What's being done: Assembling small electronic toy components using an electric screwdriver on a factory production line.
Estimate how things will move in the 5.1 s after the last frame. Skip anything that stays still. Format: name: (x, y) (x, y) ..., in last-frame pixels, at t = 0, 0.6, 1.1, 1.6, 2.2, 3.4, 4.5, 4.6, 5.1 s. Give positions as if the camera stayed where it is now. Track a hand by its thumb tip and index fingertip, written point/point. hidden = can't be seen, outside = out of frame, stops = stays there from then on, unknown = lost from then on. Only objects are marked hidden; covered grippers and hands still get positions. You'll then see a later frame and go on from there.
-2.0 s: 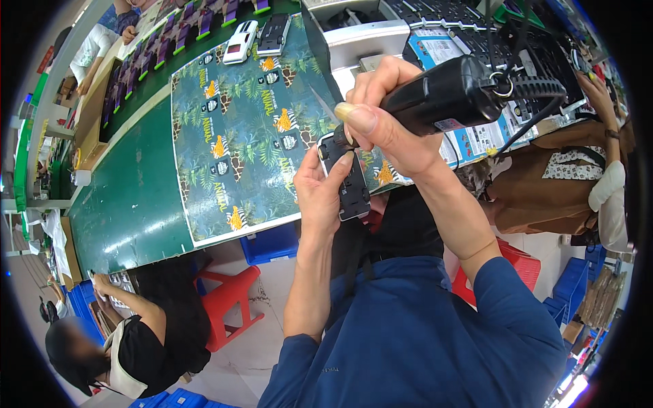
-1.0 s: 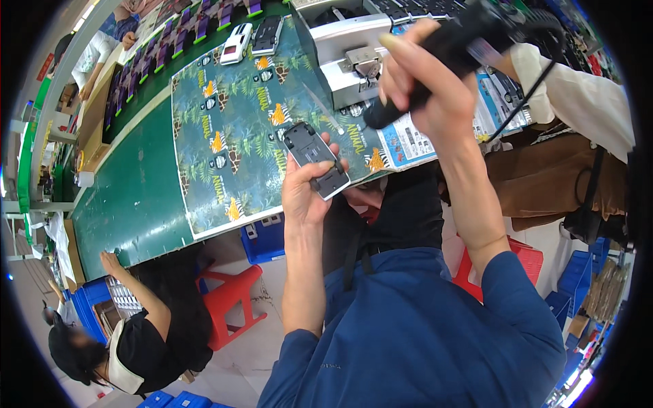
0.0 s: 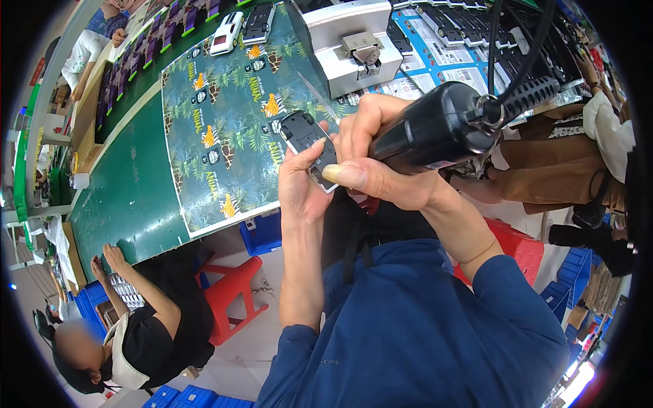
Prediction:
black electric screwdriver: (423, 133) (380, 127) (508, 110) (544, 134) (555, 134) (449, 43) (523, 34) (499, 10) outside
white toy car with black underside: (311, 150) (238, 142) (208, 140) (328, 57) hidden hidden hidden hidden hidden
white toy car with black underside: hidden (467, 25) (467, 25) (467, 25) (469, 29) hidden (185, 244) (153, 269) (178, 276)
left hand: (319, 145)/(311, 122) (280, 129)/(292, 109) (203, 159)/(180, 120) (435, 38)/(415, 19) (453, 22)/(442, 18) (210, 214)/(213, 206) (153, 248)/(155, 233) (137, 266)/(140, 250) (158, 281)/(159, 268)
right hand: (332, 172)/(365, 157) (325, 176)/(343, 154) (468, 120)/(477, 116) (520, 145)/(521, 138) (540, 146)/(540, 136) (427, 54)/(440, 65) (473, 0)/(472, 9) outside outside

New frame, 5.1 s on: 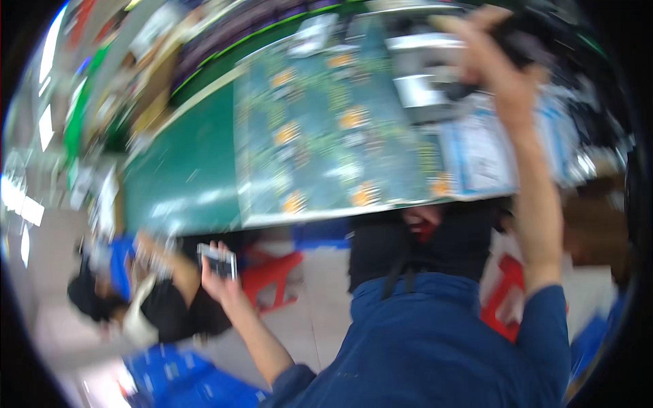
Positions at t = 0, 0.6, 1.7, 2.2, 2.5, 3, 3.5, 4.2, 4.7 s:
black electric screwdriver: (505, 51) (535, 167) (503, 182) (507, 157) (523, 132) (547, 85) (484, 51) (500, 158) (476, 144)
white toy car with black underside: (218, 262) (381, 213) (402, 213) (362, 215) (374, 204) (392, 151) (410, 146) (387, 160) (391, 144)
left hand: (197, 262)/(202, 250) (378, 193)/(380, 183) (431, 191)/(425, 176) (393, 181)/(388, 166) (413, 199)/(395, 153) (400, 169)/(377, 129) (395, 166)/(373, 124) (398, 160)/(383, 126) (421, 140)/(403, 118)
right hand: (450, 46)/(442, 31) (562, 157)/(532, 136) (501, 190)/(500, 176) (548, 159)/(533, 147) unknown

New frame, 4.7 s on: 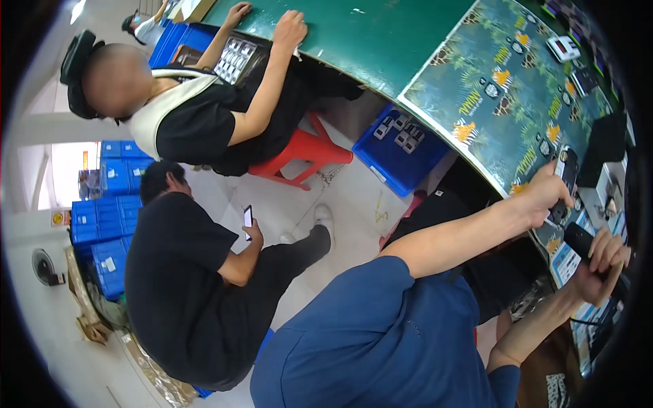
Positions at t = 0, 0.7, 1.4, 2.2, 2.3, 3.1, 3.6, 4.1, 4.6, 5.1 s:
black electric screwdriver: (600, 257) (604, 279) (597, 309) hidden hidden hidden hidden hidden (608, 264) (609, 254)
white toy car with black underside: (562, 186) (567, 147) (260, 15) stops
white toy car with black underside: hidden hidden hidden (605, 290) (605, 289) (551, 211) (551, 219) (553, 224) (554, 235) (557, 227)
left hand: (570, 205)/(573, 178) (556, 185)/(558, 135) (519, 159)/(526, 130) (604, 297)/(612, 266) (603, 301)/(613, 269) (563, 203)/(562, 203) (564, 211)/(564, 207) (566, 219)/(569, 211) (566, 233)/(571, 226) (570, 226)/(571, 221)

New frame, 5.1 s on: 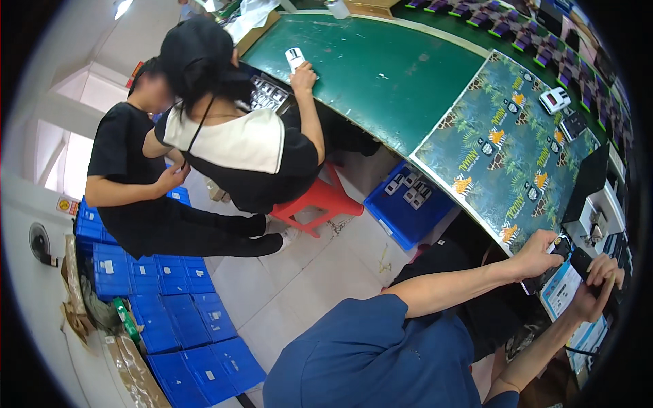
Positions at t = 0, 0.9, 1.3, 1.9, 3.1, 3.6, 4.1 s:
black electric screwdriver: (597, 277) hidden hidden (594, 303) (596, 306) (570, 287) (578, 305)
white toy car with black underside: (547, 262) (546, 242) (548, 239) (539, 227) (547, 233) (549, 234) (554, 240)
left hand: (559, 261)/(560, 256) (552, 247)/(558, 228) (554, 247)/(557, 232) (546, 239)/(553, 218) (552, 242)/(557, 222) (558, 246)/(561, 230) (561, 250)/(564, 236)

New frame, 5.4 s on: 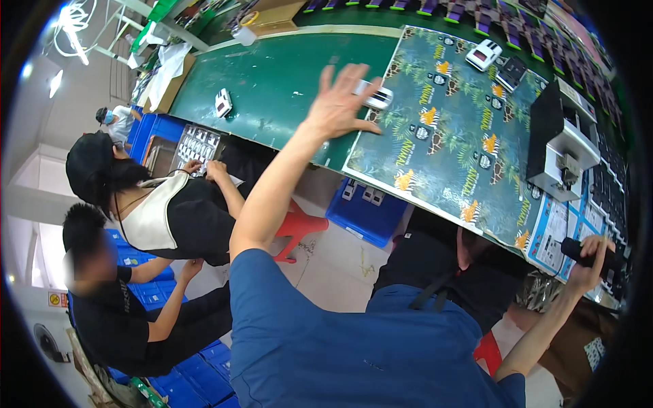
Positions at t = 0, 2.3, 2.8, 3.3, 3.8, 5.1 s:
black electric screwdriver: (594, 256) hidden hidden (608, 187) (612, 238) (613, 245)
white toy car with black underside: (372, 95) hidden (168, 121) stops
white toy car with black underside: hidden (594, 275) (564, 230) (570, 226) (575, 233) (570, 231)
left hand: (379, 132)/(380, 80) (578, 271)/(574, 253) (510, 194)/(511, 188) (513, 197)/(514, 191) (518, 206)/(519, 193) (516, 190)/(517, 185)

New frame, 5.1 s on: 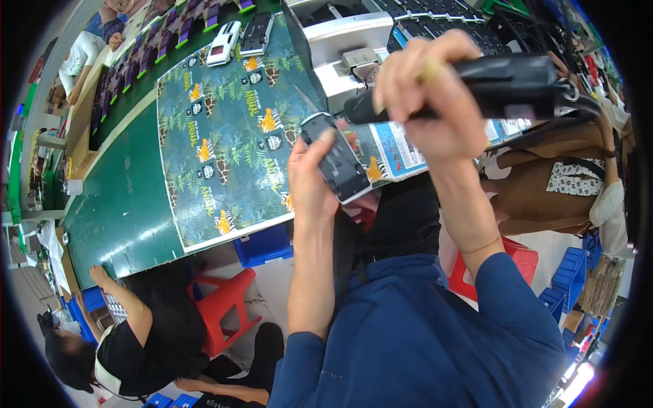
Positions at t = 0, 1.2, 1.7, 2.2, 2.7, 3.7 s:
black electric screwdriver: (464, 90) (459, 132) (439, 136) (457, 148) (447, 115) (569, 166)
white toy car with black underside: (336, 158) (332, 159) (316, 157) (207, 233) (130, 199) (105, 197)
left hand: (324, 132)/(327, 124) (331, 148)/(310, 119) (336, 142)/(321, 121) (322, 117)/(327, 117) (183, 180)/(154, 151) (436, 123)/(433, 110)
right hand: (423, 76)/(420, 75) (376, 145)/(392, 138) (363, 168)/(390, 152) (477, 149)/(459, 132) (467, 80)/(458, 88) (569, 178)/(557, 158)

